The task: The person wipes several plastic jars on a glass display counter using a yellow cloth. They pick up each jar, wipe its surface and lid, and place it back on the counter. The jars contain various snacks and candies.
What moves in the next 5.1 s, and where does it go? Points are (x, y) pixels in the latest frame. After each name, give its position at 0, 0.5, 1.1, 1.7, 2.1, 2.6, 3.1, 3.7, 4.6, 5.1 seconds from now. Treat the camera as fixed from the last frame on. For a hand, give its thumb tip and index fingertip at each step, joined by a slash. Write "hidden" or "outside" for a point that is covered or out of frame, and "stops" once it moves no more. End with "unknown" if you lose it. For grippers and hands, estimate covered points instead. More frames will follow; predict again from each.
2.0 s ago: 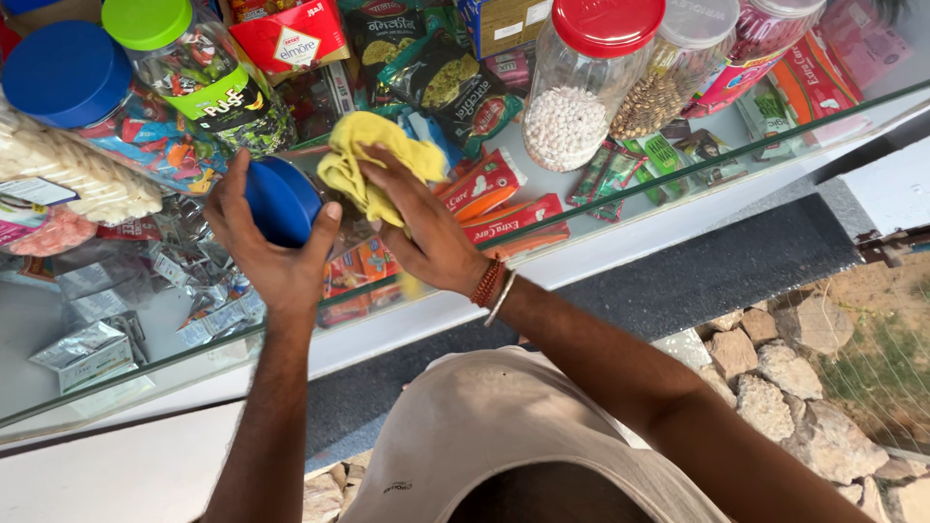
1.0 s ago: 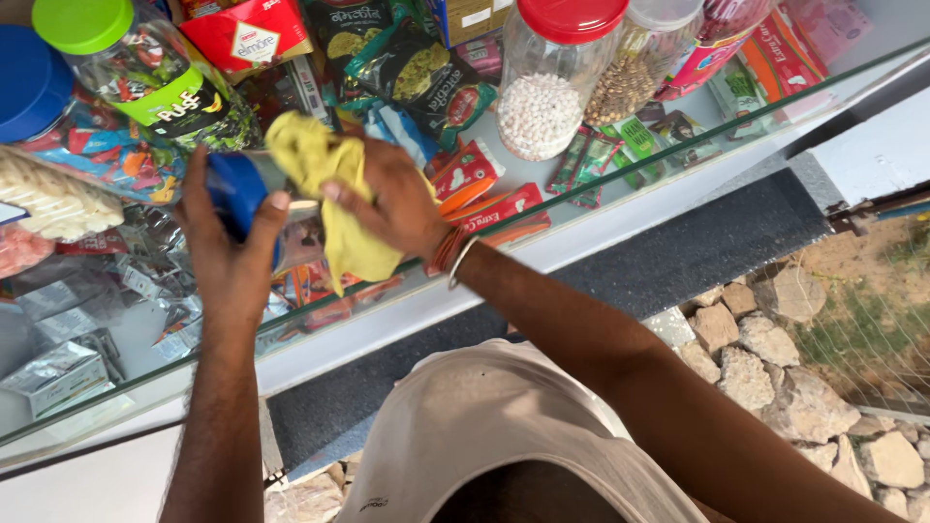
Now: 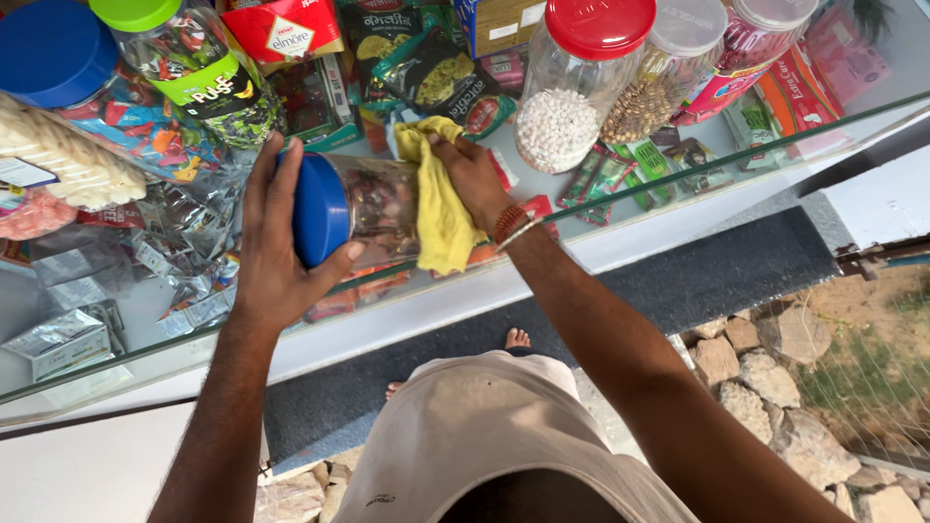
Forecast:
yellow cloth: (440, 196) (433, 181) (399, 189) (428, 193) (386, 194) (428, 207) (420, 232) (427, 249) (437, 168) (436, 144)
blue-lidded clear jar of dark wrapped candies: (363, 211) (352, 179) (349, 207) (324, 197) (311, 206) (326, 219) (314, 235) (283, 196) (321, 138) (326, 157)
left hand: (355, 241)/(282, 146) (329, 175)/(267, 155) (373, 255)/(320, 157) (333, 214)/(236, 166) (306, 199)/(226, 165) (330, 248)/(229, 182) (251, 246)/(201, 231) (246, 216)/(165, 224) (382, 162)/(191, 71) (364, 168)/(179, 66)
right hand: (432, 135)/(423, 146) (435, 145)/(436, 146) (373, 138)/(379, 153) (421, 169)/(426, 171) (387, 190)/(399, 167) (419, 170)/(417, 168) (407, 184)/(397, 185) (407, 200)/(382, 207) (435, 174)/(417, 150) (388, 94)/(401, 51)

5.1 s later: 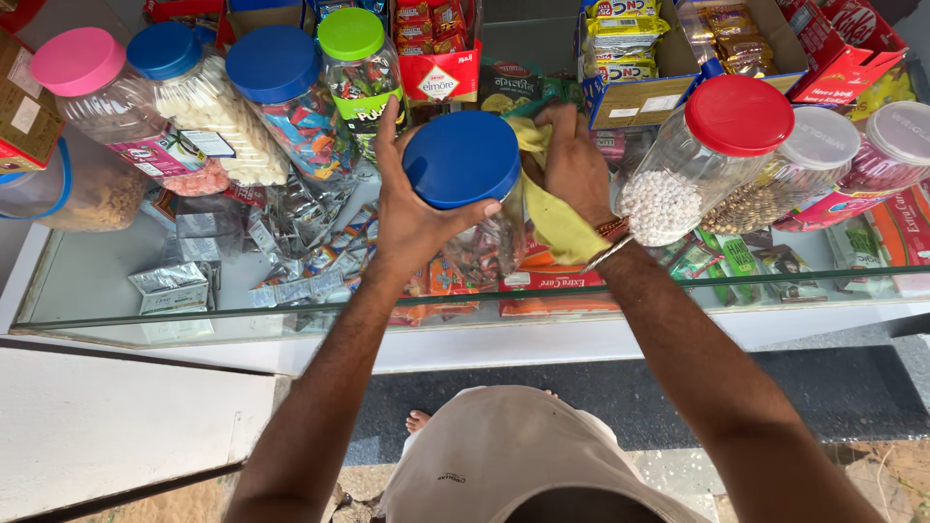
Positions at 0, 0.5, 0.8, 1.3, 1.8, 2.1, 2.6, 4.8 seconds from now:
yellow cloth: (551, 200) (515, 227) (536, 238) (497, 260) (491, 254) (466, 264) (491, 259) hidden
blue-lidded clear jar of dark wrapped candies: (469, 192) (466, 184) (480, 206) (456, 214) (439, 226) (427, 225) (438, 231) (477, 231)
left hand: (496, 207)/(388, 103) (492, 208)/(387, 109) (504, 240)/(417, 140) (481, 240)/(403, 168) (465, 266)/(380, 187) (459, 256)/(363, 202) (447, 264)/(388, 191) (512, 261)/(442, 177)
right hand: (523, 152)/(544, 120) (538, 153)/(526, 125) (516, 183)/(528, 148) (517, 188)/(502, 167) (490, 174)/(474, 168) (474, 191)/(468, 176) (484, 174)/(467, 180) unknown

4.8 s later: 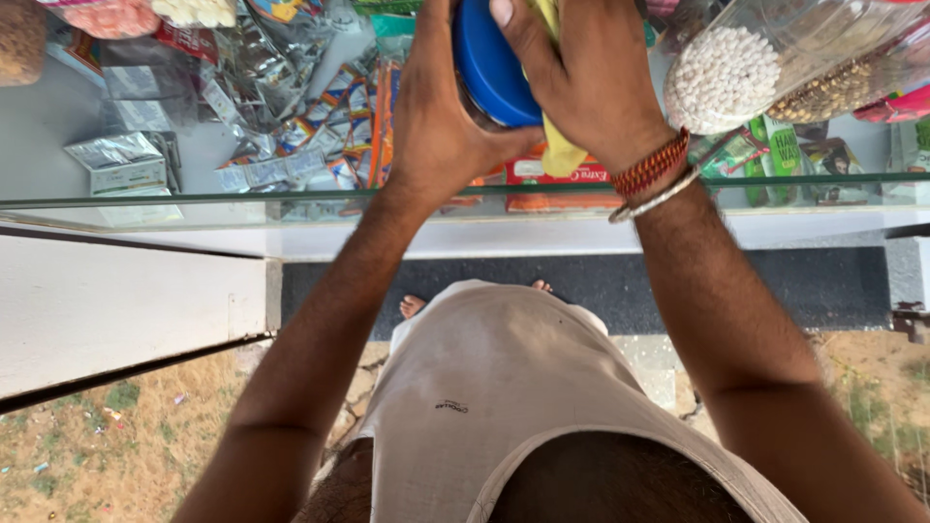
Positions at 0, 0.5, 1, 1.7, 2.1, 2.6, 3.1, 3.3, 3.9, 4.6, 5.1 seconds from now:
yellow cloth: hidden hidden (558, 81) (509, 42) (566, 51) (536, 121) (541, 123) (541, 120) (539, 118) (560, 126) (579, 157)
blue-lidded clear jar of dark wrapped candies: (501, 73) (491, 62) (509, 55) (496, 52) (505, 18) outside outside outside outside outside outside
red-lidded clear jar of white candies: (763, 51) (763, 51) (763, 51) (763, 51) (763, 51) (763, 51) (763, 51) (763, 51) (763, 51) (763, 51) outside
left hand: (543, 119)/outside (541, 106)/outside (543, 128)/outside (542, 121)/outside (536, 102)/outside outside outside outside outside outside outside

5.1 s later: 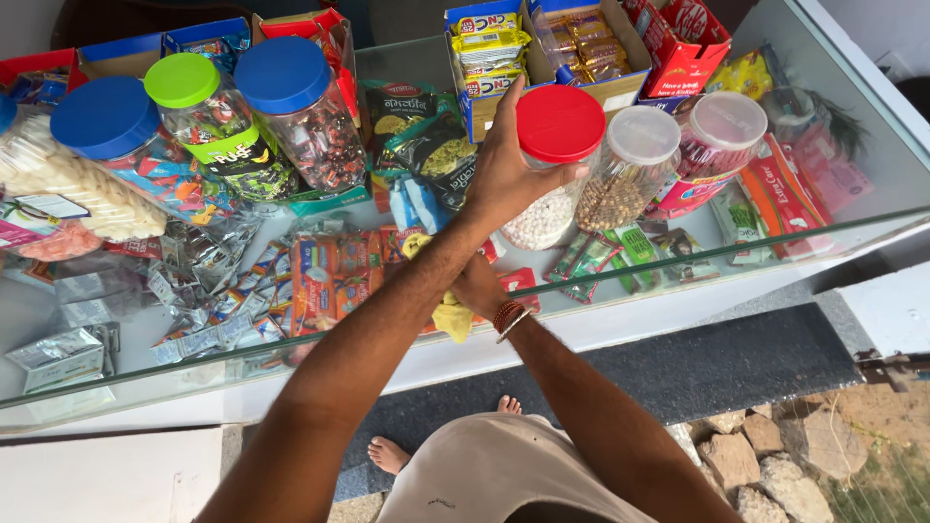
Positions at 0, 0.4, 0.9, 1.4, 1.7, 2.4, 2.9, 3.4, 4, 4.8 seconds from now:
yellow cloth: (448, 302) (445, 295) (437, 289) (403, 192) (366, 216) (358, 197) (313, 211) (381, 208) (307, 189) (306, 166)
red-lidded clear jar of white candies: (549, 167) (463, 167) (323, 215) (353, 229) stops
left hand: (584, 175)/(516, 77) (485, 172)/(394, 96) (338, 206)/(226, 153) (370, 234)/(264, 178) (378, 233)/(296, 190) (381, 234)/(309, 195) (376, 237)/(313, 199) (382, 232)/(310, 193) (382, 232)/(312, 198) (378, 231)/(300, 194)
right hand: (437, 270)/(438, 255) (429, 271)/(429, 253) (426, 264)/(442, 244) (417, 196)/(398, 153) (395, 230)/(344, 218) (385, 199)/(336, 200) (328, 213)/(286, 210) (390, 208)/(358, 186) (336, 194)/(303, 191) (334, 173)/(307, 168)

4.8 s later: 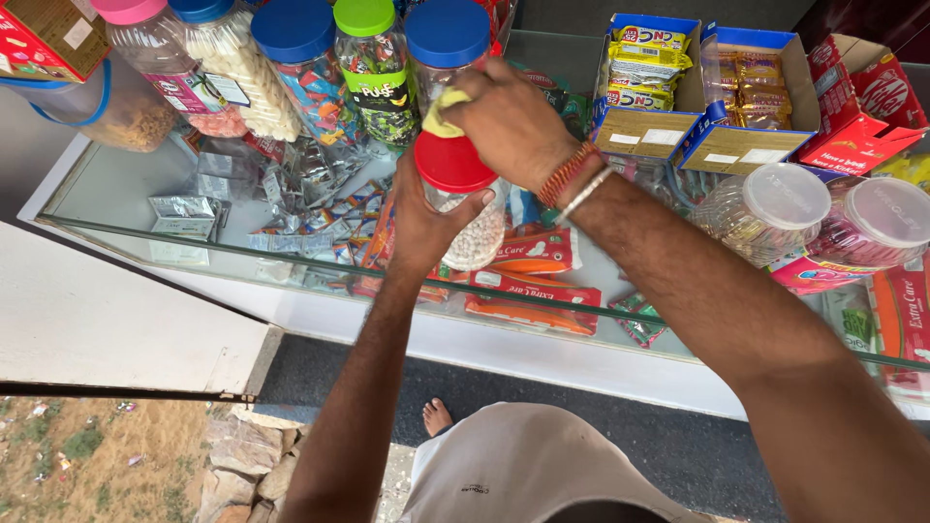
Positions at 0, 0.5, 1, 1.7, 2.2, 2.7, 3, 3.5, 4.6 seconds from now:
yellow cloth: (449, 113) (530, 242) (544, 207) (521, 209) (530, 221) (526, 241) (499, 225) (594, 232) (529, 210)
red-lidded clear jar of white candies: (462, 196) (470, 197) (508, 197) (508, 220) (511, 227) (515, 244) (513, 248) (525, 230) (538, 231)
left hand: (489, 197)/(433, 138) (497, 202)/(423, 124) (523, 173)/(483, 96) (479, 209)/(455, 175) (477, 227)/(447, 166) (489, 270)/(472, 170) (476, 250)/(446, 191) (494, 220)/(467, 173) (494, 247)/(474, 165)
right hand: (471, 128)/(448, 116) (540, 206)/(531, 175) (556, 192)/(550, 162) (525, 206)/(522, 179) (531, 225)/(526, 197) (486, 160)/(475, 160) (493, 221)/(494, 195) (596, 229)/(604, 204) (528, 242)/(530, 193)

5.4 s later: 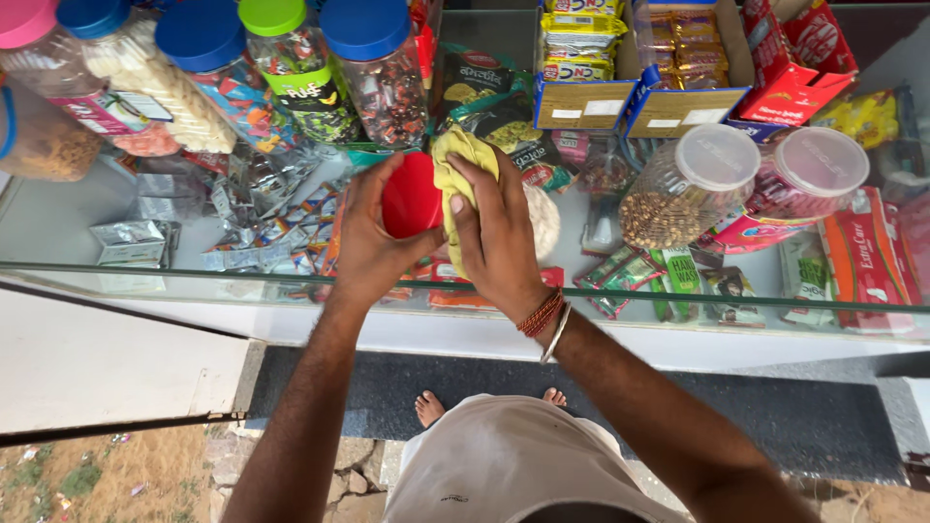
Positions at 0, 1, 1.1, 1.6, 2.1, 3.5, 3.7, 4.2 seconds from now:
yellow cloth: (461, 189) (475, 173) (466, 177) (480, 215) (519, 213) (490, 208) (461, 185) (526, 215)
red-lidded clear jar of white candies: (469, 211) (481, 197) (479, 204) (477, 218) (461, 217) (492, 208) (483, 216) (463, 221)
left hand: (443, 237)/(399, 155) (449, 240)/(416, 148) (445, 235)/(404, 151) (451, 254)/(423, 158) (436, 254)/(407, 168) (465, 258)/(439, 143) (454, 264)/(410, 150) (441, 258)/(417, 172)
right hand: (460, 196)/(456, 160) (473, 155)/(464, 133) (465, 176)/(458, 148) (442, 150)/(437, 141) (514, 214)/(519, 188) (463, 148)/(455, 134) (456, 195)/(455, 166) (519, 192)/(522, 176)

